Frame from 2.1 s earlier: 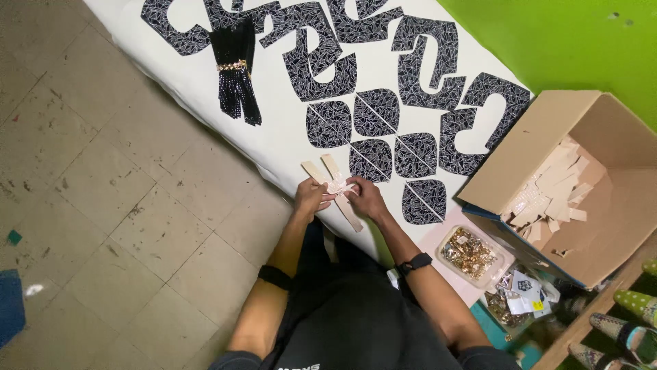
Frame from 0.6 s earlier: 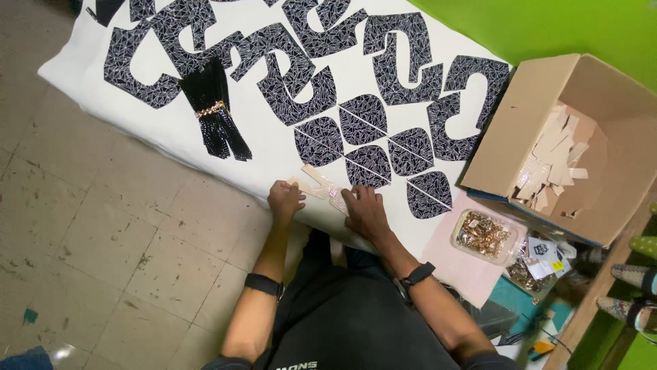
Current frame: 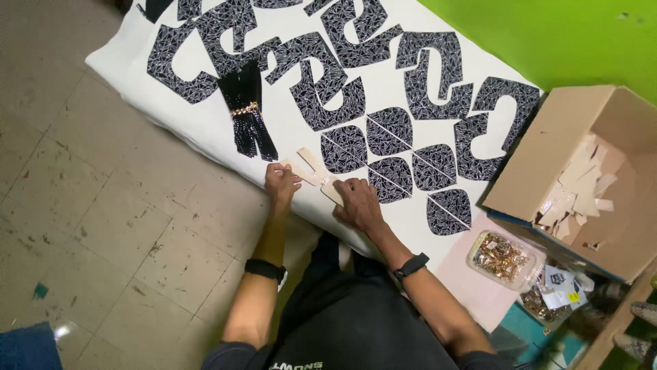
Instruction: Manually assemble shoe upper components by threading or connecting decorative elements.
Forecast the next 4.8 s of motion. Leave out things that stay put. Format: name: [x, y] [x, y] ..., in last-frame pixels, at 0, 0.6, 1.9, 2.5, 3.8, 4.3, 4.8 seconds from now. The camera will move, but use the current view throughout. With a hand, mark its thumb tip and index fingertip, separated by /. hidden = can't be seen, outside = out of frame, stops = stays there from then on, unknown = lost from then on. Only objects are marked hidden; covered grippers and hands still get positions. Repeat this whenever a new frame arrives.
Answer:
beige H-shaped shoe strap: hidden hidden hidden hidden hidden [577, 185] [585, 262]
left hand: [290, 163]/[286, 166] [294, 172]/[289, 173] [387, 209]/[392, 199] [527, 260]/[526, 252] [555, 227]/[552, 220] [559, 231]/[554, 225] [596, 257]/[579, 251]
right hand: [340, 206]/[336, 182] [344, 201]/[340, 182] [418, 237]/[418, 220] [538, 283]/[542, 272] [552, 200]/[544, 204] [559, 205]/[565, 197] [593, 303]/[597, 294]

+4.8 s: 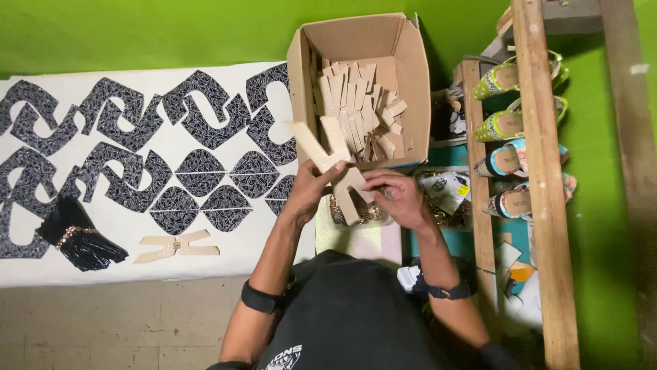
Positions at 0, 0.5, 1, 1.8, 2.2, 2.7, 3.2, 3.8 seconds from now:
beige H-shaped shoe strap: [338, 170] [303, 180] [316, 180] [319, 178] [327, 176] [336, 178] [338, 183] [341, 186]
left hand: [334, 161]/[341, 161] [313, 174]/[312, 166] [321, 186]/[319, 171] [317, 186]/[317, 170] [323, 190]/[320, 169] [337, 193]/[330, 166] [342, 198]/[330, 172] [344, 199]/[336, 173]
right hand: [372, 195]/[363, 187] [367, 206]/[361, 195] [365, 197]/[362, 194] [364, 191]/[356, 186] [363, 194]/[359, 182] [356, 198]/[355, 181] [351, 195]/[355, 183] [356, 192]/[356, 173]

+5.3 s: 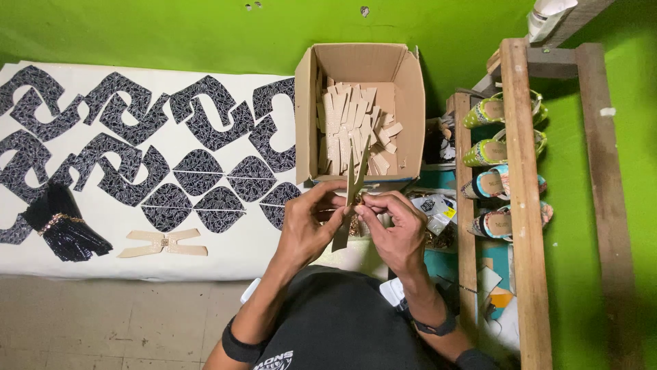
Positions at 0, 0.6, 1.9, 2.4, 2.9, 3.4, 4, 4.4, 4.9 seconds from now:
beige H-shaped shoe strap: [350, 201] [345, 194] [337, 202] [347, 218] [344, 217] [339, 215] [317, 201] [266, 224] [211, 249]
small gold metal ornament: [357, 200] hidden hidden hidden hidden hidden [324, 203] [270, 225] [212, 247]
left hand: [343, 210]/[346, 185] [342, 210]/[344, 187] [347, 212]/[353, 202] [346, 228]/[352, 214] [346, 227]/[355, 213] [348, 220]/[353, 210] [304, 211]/[301, 189] [226, 235]/[227, 231] [164, 268]/[168, 266]
right hand: [360, 208]/[365, 197] [362, 211]/[365, 197] [357, 219]/[370, 201] [373, 225]/[369, 208] [370, 222]/[369, 208] [360, 219]/[364, 205] [325, 217]/[326, 192] [263, 234]/[256, 220] [186, 258]/[178, 250]

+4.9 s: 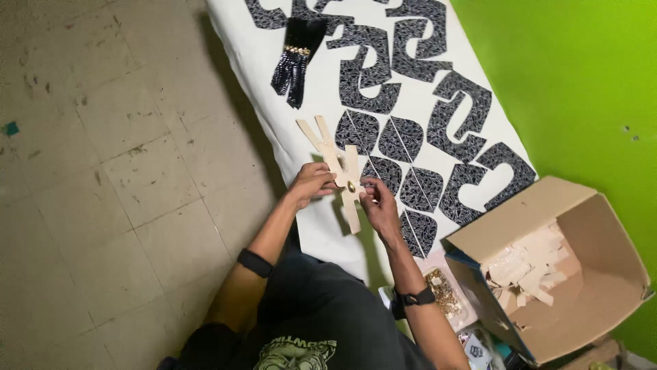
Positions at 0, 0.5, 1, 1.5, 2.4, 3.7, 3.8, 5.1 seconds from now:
beige H-shaped shoe strap: [348, 186] [330, 160] [331, 154] [327, 146] stops
beige H-shaped shoe strap: hidden hidden hidden hidden hidden [557, 298] [556, 295] [567, 320]
small gold metal ornament: [351, 187] [331, 160] [334, 155] [327, 146] stops
left hand: [335, 175]/[335, 175] [312, 151]/[311, 150] [312, 153]/[306, 149] [352, 167]/[352, 165] [479, 306]/[482, 307] [534, 306]/[533, 300] [534, 308]/[533, 303] [515, 308]/[514, 304]
right hand: [362, 195]/[362, 182] [335, 155]/[332, 146] [339, 152]/[340, 144] [370, 176]/[376, 167] [490, 332]/[497, 325] [540, 296]/[542, 291] [542, 296]/[541, 289] [548, 333]/[568, 328]

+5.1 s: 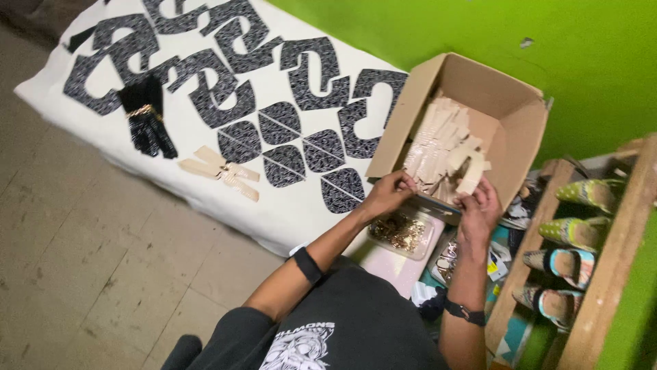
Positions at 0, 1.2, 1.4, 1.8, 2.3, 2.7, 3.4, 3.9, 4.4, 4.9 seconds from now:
beige H-shaped shoe strap: [469, 171] [430, 188] [425, 186] [425, 188] [423, 190] [422, 190] [418, 189] [419, 186] [424, 189] [434, 195]
small gold metal ornament: hidden hidden hidden hidden hidden hidden hidden hidden [426, 224] [447, 205]
left hand: [413, 192]/[412, 189] [423, 199]/[426, 188] [419, 197]/[422, 187] [419, 198]/[423, 187] [419, 201]/[423, 190] [416, 200]/[420, 189] [411, 199]/[416, 188] [414, 191]/[416, 186] [419, 195]/[422, 188] [436, 212]/[436, 190]
right hand: [463, 193]/[476, 178] [427, 246]/[426, 234] [407, 245]/[409, 243] [410, 244]/[409, 241] [423, 239]/[422, 232] [415, 239]/[413, 236] [429, 234]/[423, 230] [406, 232]/[406, 229] [431, 232]/[430, 223] [459, 216]/[456, 206]

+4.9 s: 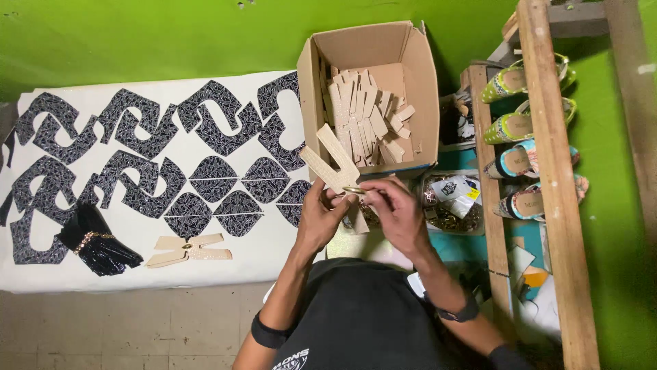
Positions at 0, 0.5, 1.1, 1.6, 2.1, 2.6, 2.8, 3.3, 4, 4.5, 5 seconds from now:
beige H-shaped shoe strap: [344, 183] [349, 185] [349, 190] [349, 191] [351, 190] [354, 193] [355, 194] [356, 191] [356, 203] [361, 200] [362, 200]
left hand: [352, 198]/[345, 177] [351, 199]/[346, 175] [350, 201]/[346, 188] [351, 202]/[348, 183] [351, 199]/[352, 189] [352, 202]/[354, 191] [354, 204]/[354, 191] [355, 201]/[354, 193] [350, 208]/[346, 184] [354, 214]/[356, 193] [355, 212]/[353, 196]
right hand: [369, 194]/[364, 185] [361, 197]/[365, 182] [362, 201]/[364, 185] [362, 200]/[365, 191] [360, 205]/[372, 194] [362, 208]/[371, 191] [362, 209]/[377, 181] [362, 207]/[385, 167] [378, 202]/[373, 194] [385, 200]/[371, 187] [366, 202]/[362, 191]

